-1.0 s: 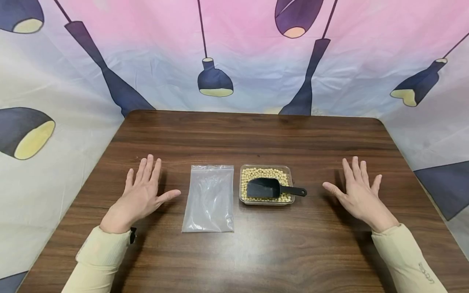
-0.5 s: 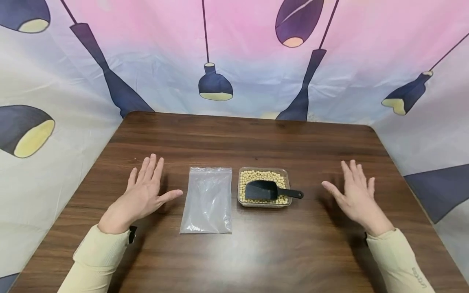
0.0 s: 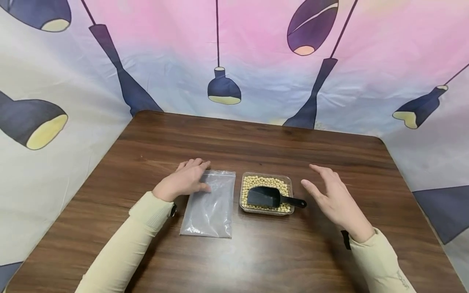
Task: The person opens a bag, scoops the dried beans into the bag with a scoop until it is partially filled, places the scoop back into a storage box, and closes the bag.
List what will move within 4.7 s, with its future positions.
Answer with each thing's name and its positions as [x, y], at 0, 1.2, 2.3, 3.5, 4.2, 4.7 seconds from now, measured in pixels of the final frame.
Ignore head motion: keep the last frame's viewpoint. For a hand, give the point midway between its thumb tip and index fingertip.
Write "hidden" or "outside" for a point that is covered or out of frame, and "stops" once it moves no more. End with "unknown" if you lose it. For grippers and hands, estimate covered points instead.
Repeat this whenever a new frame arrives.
clear plastic zip bag: [210, 204] [206, 192] [218, 201] [222, 195] [224, 194] [226, 188]
left hand: [204, 176] [196, 161] [222, 174] [227, 174] [228, 175] [222, 171]
right hand: [302, 175] [274, 161] [229, 185] [225, 179] [233, 178] [240, 175]

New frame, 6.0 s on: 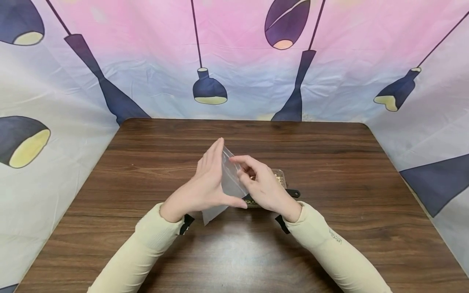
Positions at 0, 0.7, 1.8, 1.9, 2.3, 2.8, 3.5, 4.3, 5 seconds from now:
clear plastic zip bag: [226, 184] [223, 177] [224, 177] [225, 178] [224, 176] [219, 174] stops
black plastic scoop: [267, 195] [267, 195] [267, 195] [267, 195] [267, 195] [267, 195] [267, 189] [289, 177] [276, 182]
left hand: [228, 169] [227, 165] [228, 165] [229, 165] [229, 164] [223, 161] stops
right hand: [228, 167] [228, 184] [230, 183] [230, 184] [247, 173] [296, 180] [285, 186] [299, 167] [290, 179]

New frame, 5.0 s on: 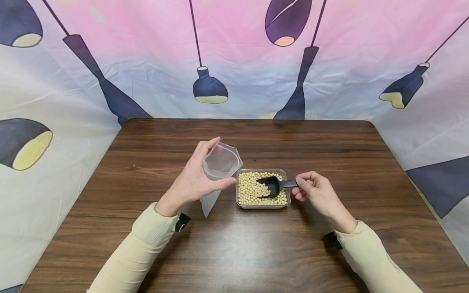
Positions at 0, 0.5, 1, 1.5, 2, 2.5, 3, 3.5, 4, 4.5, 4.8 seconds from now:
black plastic scoop: [276, 186] [280, 182] [287, 166] [272, 149] [252, 147] [249, 148] [250, 149] [249, 148] [250, 150] [283, 151] [286, 180]
right hand: [292, 180] [299, 180] [305, 165] [299, 143] [282, 135] [278, 133] [278, 131] [278, 129] [280, 129] [311, 138] [299, 163]

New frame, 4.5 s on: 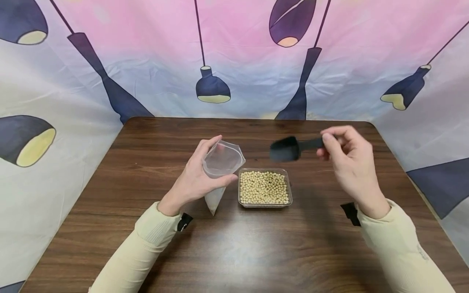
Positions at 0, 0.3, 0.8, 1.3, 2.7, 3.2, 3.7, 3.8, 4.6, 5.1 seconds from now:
black plastic scoop: [292, 147] [294, 178] [286, 184] [280, 187] [288, 155] [266, 145] [256, 144] [257, 144] [259, 140] [259, 138]
right hand: [314, 137] [302, 163] [299, 173] [296, 180] [308, 153] [292, 138] [284, 131] [284, 131] [286, 126] [287, 124]

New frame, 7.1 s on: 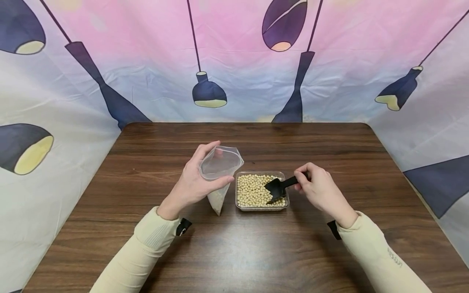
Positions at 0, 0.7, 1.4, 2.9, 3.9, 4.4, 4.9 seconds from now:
black plastic scoop: [281, 187] [279, 189] [285, 174] [252, 142] stops
right hand: [290, 175] [293, 181] [303, 171] [278, 132] stops

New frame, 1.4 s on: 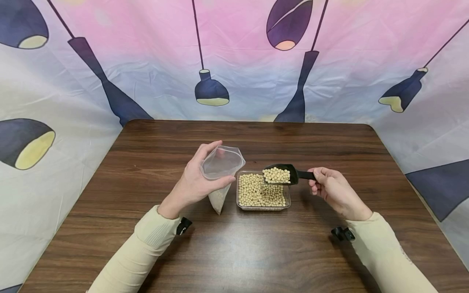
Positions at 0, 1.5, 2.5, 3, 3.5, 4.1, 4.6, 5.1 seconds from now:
black plastic scoop: [287, 174] [255, 141] [254, 140] [255, 140] [254, 142] [287, 170] [284, 179] [280, 182]
right hand: [305, 171] [282, 132] [282, 128] [282, 128] [283, 129] [294, 153] [290, 165] [292, 173]

